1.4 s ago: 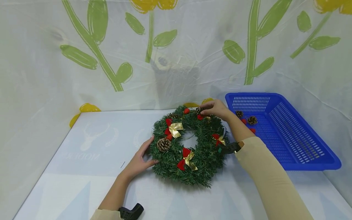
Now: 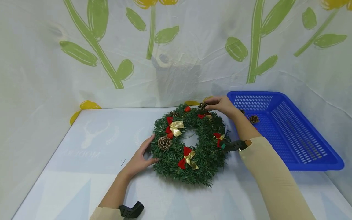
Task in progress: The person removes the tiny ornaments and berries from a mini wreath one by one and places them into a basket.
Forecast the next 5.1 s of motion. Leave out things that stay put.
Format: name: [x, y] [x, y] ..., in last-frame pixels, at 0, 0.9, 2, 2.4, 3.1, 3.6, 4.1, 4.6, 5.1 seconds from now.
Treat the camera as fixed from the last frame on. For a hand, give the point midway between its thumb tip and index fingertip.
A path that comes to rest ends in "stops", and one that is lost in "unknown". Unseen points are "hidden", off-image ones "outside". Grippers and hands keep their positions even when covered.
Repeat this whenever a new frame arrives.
small white-tipped pine cone: [203, 106] [212, 106] [224, 105] [234, 104] [250, 105] [259, 105] [263, 112] [266, 121] [265, 128]
right hand: [204, 105] [213, 104] [226, 103] [235, 102] [252, 104] [259, 104] [264, 112] [266, 121] [268, 128]

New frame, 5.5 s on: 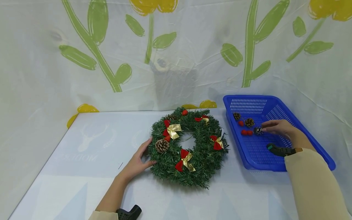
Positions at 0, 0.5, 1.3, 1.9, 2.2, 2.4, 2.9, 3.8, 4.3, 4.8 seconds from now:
small white-tipped pine cone: [258, 131] [263, 136] stops
right hand: [261, 128] [260, 122] [253, 112] [250, 105] [245, 103] [242, 100] [230, 97] [207, 99] [195, 102] [186, 107]

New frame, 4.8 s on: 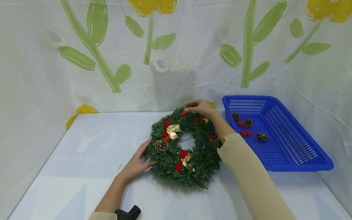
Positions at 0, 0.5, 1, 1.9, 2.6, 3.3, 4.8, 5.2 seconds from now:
red berry: [184, 113] [184, 113] [185, 114] [186, 112] [186, 109] [188, 112] [216, 112] [225, 113]
right hand: [185, 107] [183, 112] [182, 115] [184, 113] [184, 110] [187, 113] [216, 114] [223, 116]

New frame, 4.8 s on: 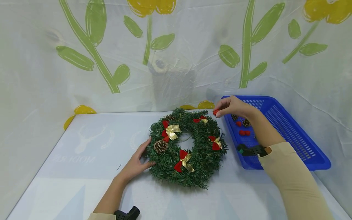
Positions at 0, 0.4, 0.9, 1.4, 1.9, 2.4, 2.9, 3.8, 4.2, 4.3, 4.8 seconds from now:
red berry: [216, 112] [224, 113] [234, 114] [240, 112] [248, 112] [255, 115] [256, 125] [255, 128] stops
right hand: [215, 114] [222, 116] [232, 116] [239, 114] [246, 114] [252, 117] [254, 127] [254, 130] [253, 129] [253, 127] [252, 120]

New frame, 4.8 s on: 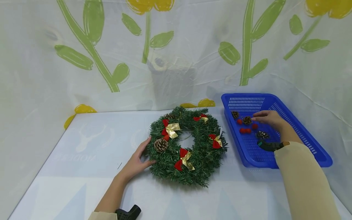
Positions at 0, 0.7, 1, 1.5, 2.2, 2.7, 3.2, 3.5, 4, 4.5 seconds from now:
right hand: [252, 118] [248, 107] [247, 104] [245, 99] [237, 95] [225, 97] [212, 105] [203, 111] [185, 117] [168, 126]

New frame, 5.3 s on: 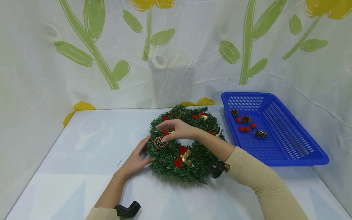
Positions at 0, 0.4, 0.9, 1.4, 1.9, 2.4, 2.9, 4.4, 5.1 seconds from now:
large brown pine cone: [160, 143] [160, 143] [161, 142] [161, 141] [164, 141] [167, 139] [171, 137] [195, 120] [209, 114]
right hand: [159, 135] [156, 140] [156, 145] [157, 143] [159, 143] [164, 141] [167, 139] [191, 120] [206, 114]

